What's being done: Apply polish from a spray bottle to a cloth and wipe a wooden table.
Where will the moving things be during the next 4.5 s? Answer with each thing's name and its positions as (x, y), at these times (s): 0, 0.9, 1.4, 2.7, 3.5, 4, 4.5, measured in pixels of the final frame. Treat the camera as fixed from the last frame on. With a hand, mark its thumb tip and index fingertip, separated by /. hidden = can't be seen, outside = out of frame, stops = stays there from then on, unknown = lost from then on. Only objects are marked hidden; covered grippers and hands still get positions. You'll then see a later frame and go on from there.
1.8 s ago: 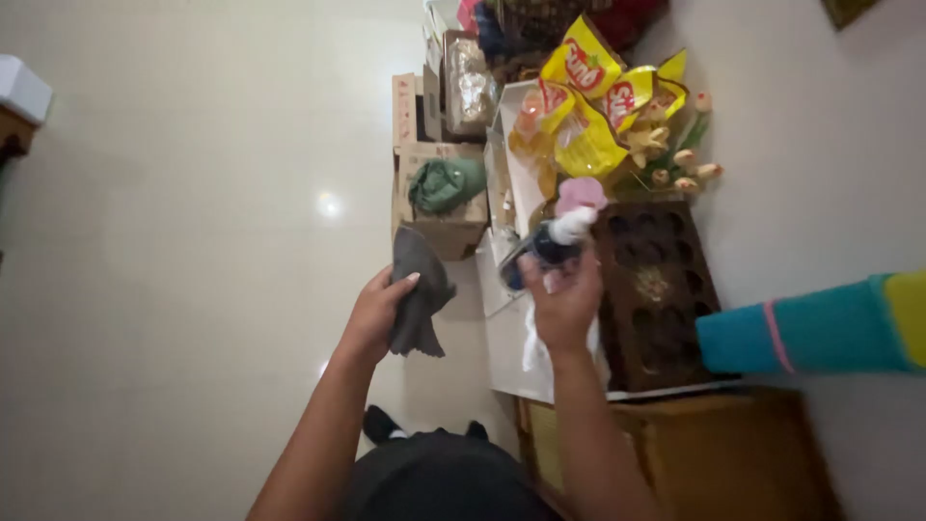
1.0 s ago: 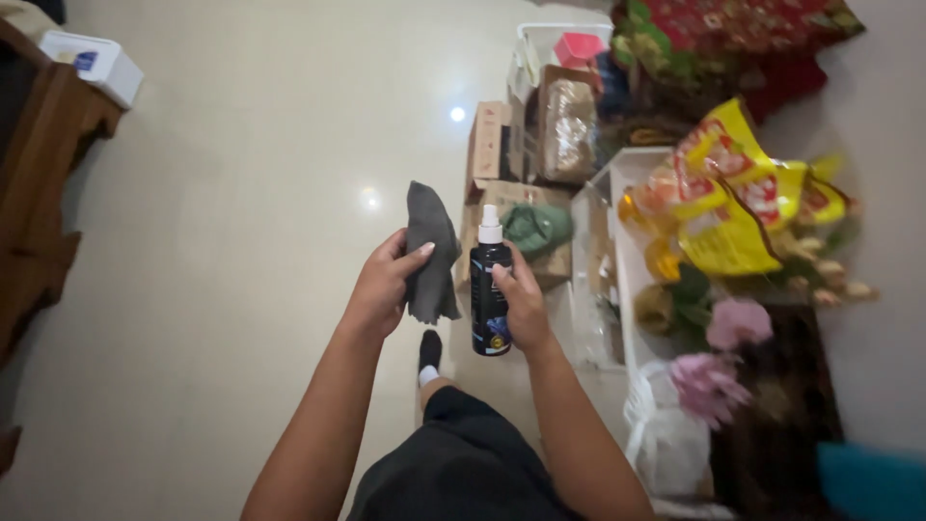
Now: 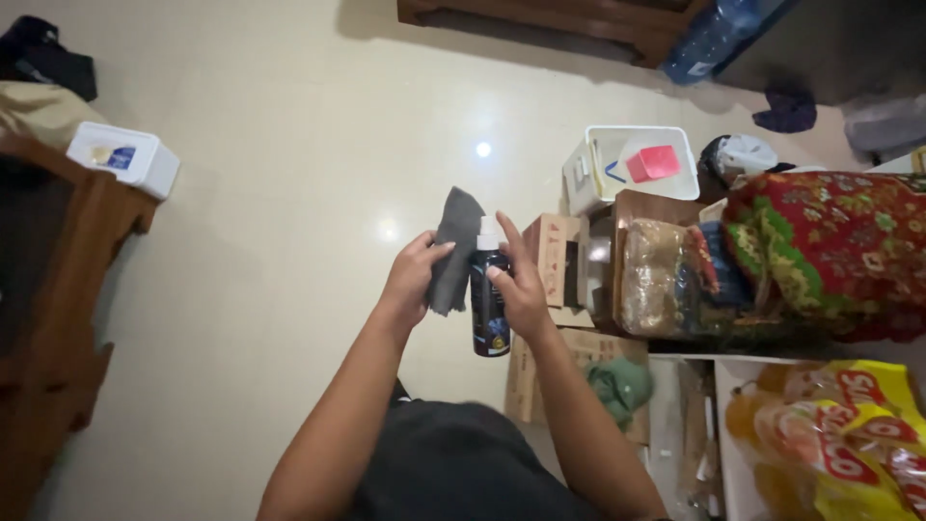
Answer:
gray cloth: (454, 250) outside outside outside outside outside outside
dark spray bottle with white nozzle: (491, 291) outside outside outside outside outside outside
left hand: (449, 244)/(459, 239) outside outside outside outside outside outside
right hand: (493, 274)/(500, 220) outside outside outside outside outside outside

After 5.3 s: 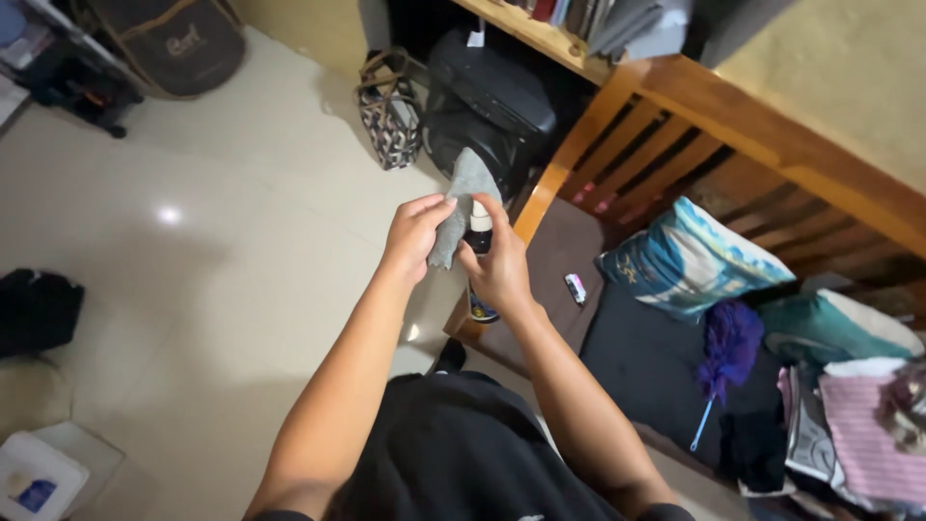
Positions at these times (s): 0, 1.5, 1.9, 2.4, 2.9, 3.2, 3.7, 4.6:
gray cloth: (460, 200) (282, 143) (302, 149) (338, 145) (443, 154) (490, 164) (519, 191) (505, 174)
dark spray bottle with white nozzle: (482, 263) (346, 203) (357, 208) (375, 193) (456, 199) (513, 195) (574, 231) (552, 235)
left hand: (451, 202)/(459, 201) (272, 145)/(288, 148) (289, 151)/(303, 154) (329, 143)/(340, 145) (436, 148)/(437, 149) (484, 158)/(476, 160) (515, 186)/(507, 189) (498, 172)/(492, 176)
right hand: (457, 243)/(476, 195) (274, 179)/(267, 121) (295, 187)/(289, 128) (333, 184)/(362, 115) (443, 175)/(482, 121) (515, 165)/(548, 132) (574, 201)/(597, 186) (561, 209)/(587, 198)

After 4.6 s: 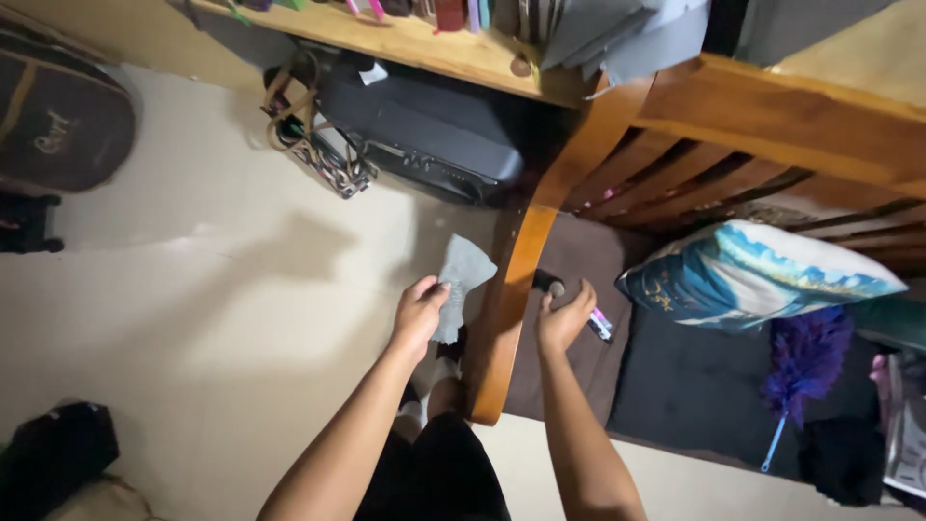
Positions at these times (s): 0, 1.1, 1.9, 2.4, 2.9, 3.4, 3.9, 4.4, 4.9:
gray cloth: (460, 279) (252, 221) (368, 133) (353, 78) (356, 31) (356, 26) (334, 17) (355, 22) (335, 17)
left hand: (448, 286)/(445, 281) (278, 205)/(289, 207) (377, 130)/(378, 140) (327, 64)/(313, 68) (333, 23)/(331, 25) (338, 67)/(341, 25) (314, 60)/(316, 18) (350, 76)/(351, 28) (319, 59)/(326, 25)
right hand: (549, 296)/(582, 278) (260, 272)/(242, 254) (372, 142)/(377, 134) (372, 72)/(381, 71) (362, 43)/(374, 18) (347, 68)/(347, 23) (309, 61)/(309, 11) (372, 72)/(370, 33) (338, 52)/(332, 20)

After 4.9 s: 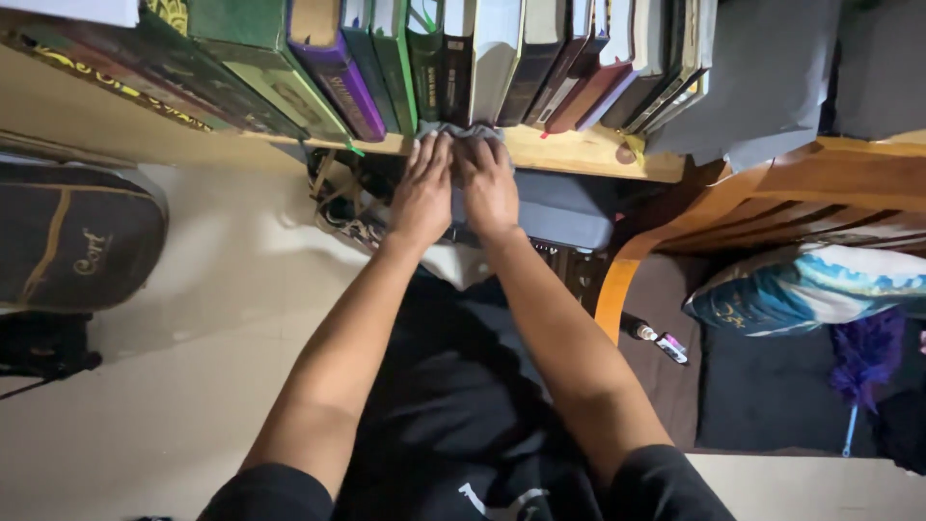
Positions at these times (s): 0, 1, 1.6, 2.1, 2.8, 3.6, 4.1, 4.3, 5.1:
gray cloth: (459, 139) (442, 144) (580, 149) (542, 142) (516, 146) (567, 151) (629, 151) (632, 154) (429, 139)
left hand: (444, 179)/(447, 146) (434, 193)/(425, 145) (561, 199)/(568, 153) (532, 193)/(534, 147) (501, 194)/(497, 153) (544, 203)/(546, 159) (601, 217)/(625, 157) (603, 202)/(617, 158) (420, 187)/(407, 149)
right hand: (466, 171)/(456, 143) (440, 179)/(434, 151) (577, 180)/(585, 151) (552, 172)/(553, 142) (512, 185)/(508, 155) (561, 193)/(560, 161) (619, 197)/(627, 167) (617, 199)/(630, 163) (430, 186)/(417, 149)

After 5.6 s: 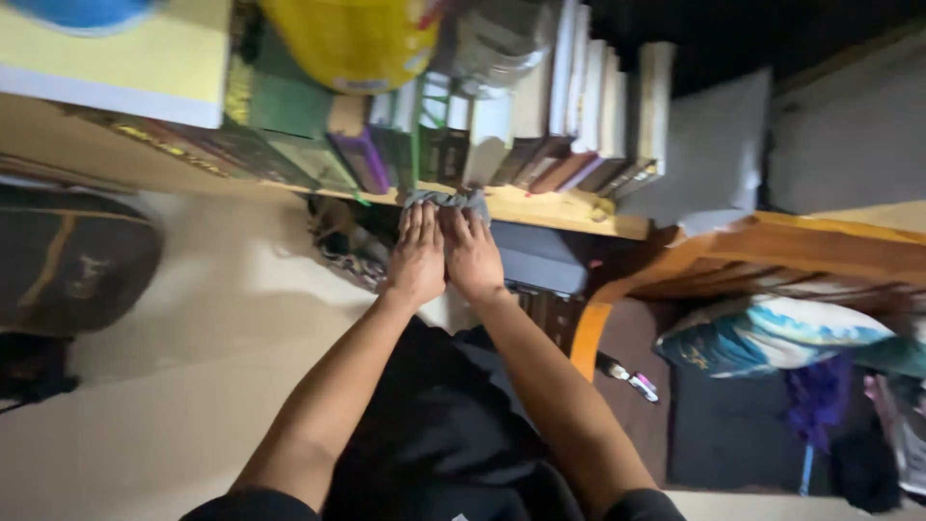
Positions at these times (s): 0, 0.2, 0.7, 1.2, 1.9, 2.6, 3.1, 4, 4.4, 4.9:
gray cloth: (447, 204) (496, 210) (589, 226) (474, 213) (504, 214) (542, 217) (442, 204) (554, 221) (439, 204) (527, 219)
left hand: (440, 260)/(432, 209) (482, 270)/(486, 218) (570, 269)/(576, 232) (458, 251)/(453, 215) (499, 273)/(495, 216) (521, 262)/(525, 217) (413, 255)/(418, 206) (532, 269)/(540, 224) (421, 242)/(418, 202) (509, 259)/(514, 217)
right hand: (448, 248)/(442, 213) (495, 253)/(495, 216) (585, 260)/(591, 227) (486, 261)/(473, 232) (503, 253)/(506, 218) (545, 251)/(546, 221) (447, 250)/(439, 212) (556, 259)/(559, 228) (455, 250)/(452, 221) (536, 259)/(543, 229)

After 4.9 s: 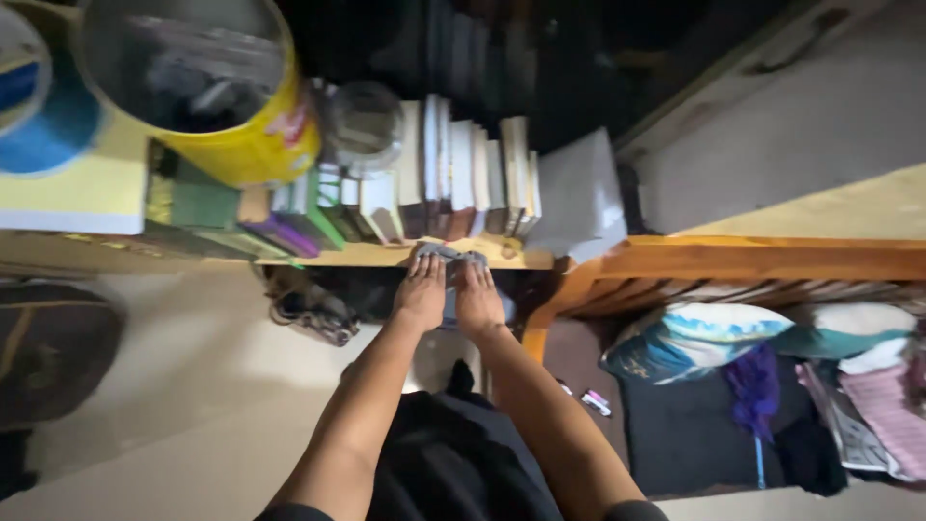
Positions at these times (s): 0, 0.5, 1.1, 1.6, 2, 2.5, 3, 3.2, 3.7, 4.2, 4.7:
gray cloth: (449, 258) (491, 269) (485, 343) (490, 441) (491, 460) (465, 461) (462, 450) (475, 448) (483, 477) (456, 479) (467, 457)
left hand: (435, 294)/(436, 257) (482, 299)/(483, 265) (472, 350)/(464, 331) (474, 446)/(480, 436) (472, 468)/(475, 465) (451, 478)/(447, 472) (445, 470)/(441, 467) (461, 469)/(455, 467) (466, 503)/(463, 497) (443, 503)/(442, 493) (454, 475)/(451, 465)
right hand: (461, 291)/(465, 265) (499, 310)/(497, 289) (505, 383)/(497, 357) (492, 447)/(498, 426) (499, 459)/(502, 450) (464, 461)/(468, 447) (462, 458)/(462, 444) (477, 463)/(474, 446) (483, 485)/(480, 471) (528, 433)/(530, 420) (555, 391)/(555, 374)

